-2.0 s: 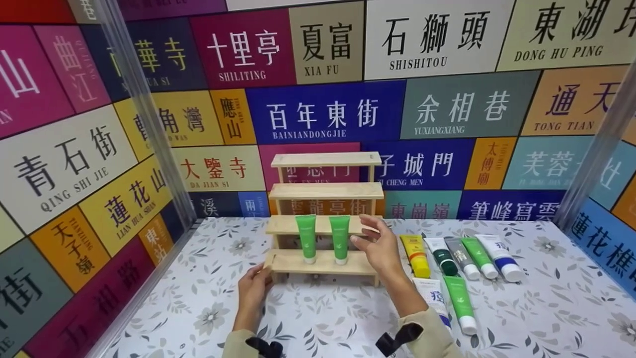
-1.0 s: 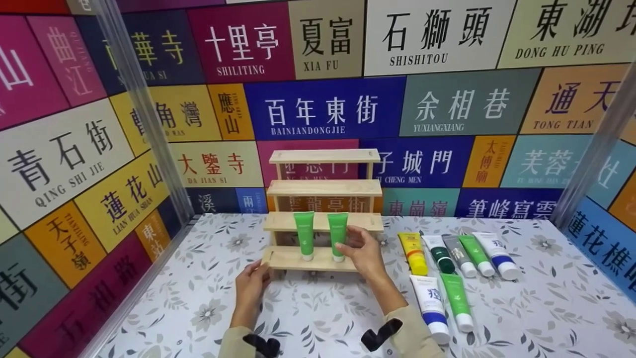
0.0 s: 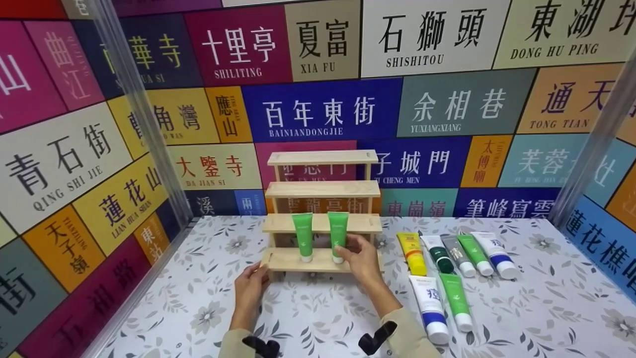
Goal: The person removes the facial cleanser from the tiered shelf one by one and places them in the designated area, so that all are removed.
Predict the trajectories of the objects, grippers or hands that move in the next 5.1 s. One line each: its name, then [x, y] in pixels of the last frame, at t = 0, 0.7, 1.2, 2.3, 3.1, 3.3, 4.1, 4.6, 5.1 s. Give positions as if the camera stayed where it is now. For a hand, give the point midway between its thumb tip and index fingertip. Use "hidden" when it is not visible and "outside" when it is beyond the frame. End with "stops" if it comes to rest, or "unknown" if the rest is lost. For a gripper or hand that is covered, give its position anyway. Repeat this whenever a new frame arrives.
green facial cleanser tube with white cap: [338, 236] [352, 218] [362, 212] [429, 242] [471, 261] [473, 267] [481, 293] [480, 301] [481, 302]
right hand: [345, 237] [359, 221] [368, 216] [439, 239] [480, 256] [482, 261] [490, 286] [487, 292] [488, 292]

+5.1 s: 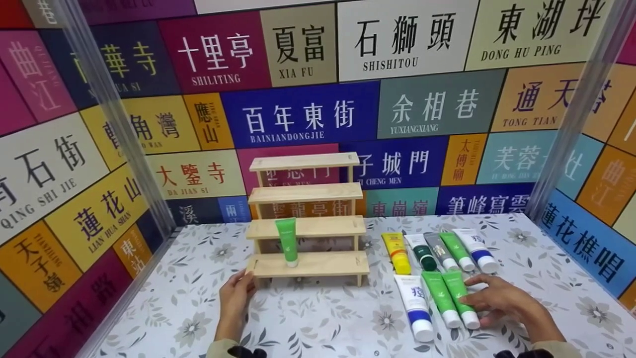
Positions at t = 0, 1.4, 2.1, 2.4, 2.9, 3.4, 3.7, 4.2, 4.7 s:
right hand: [470, 287] [425, 232] [364, 216] [344, 218] [318, 226] [304, 233] [301, 233] [294, 237] [297, 237]

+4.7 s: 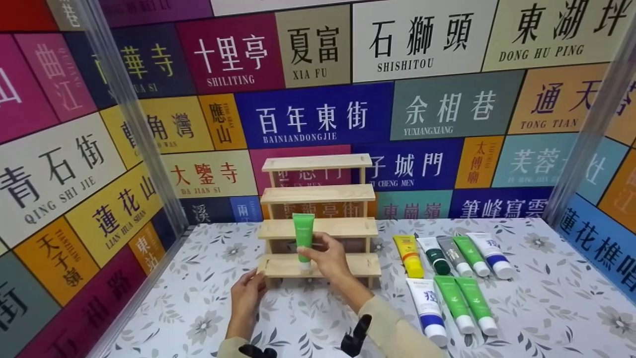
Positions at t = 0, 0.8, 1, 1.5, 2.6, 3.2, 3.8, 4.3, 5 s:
green facial cleanser tube with white cap: [304, 240] [338, 243] [352, 244] [388, 240] [465, 237] [493, 263] [495, 284] [496, 296] hidden
right hand: [309, 238] [345, 242] [360, 243] [395, 243] [471, 234] [500, 256] [503, 276] [505, 288] unknown

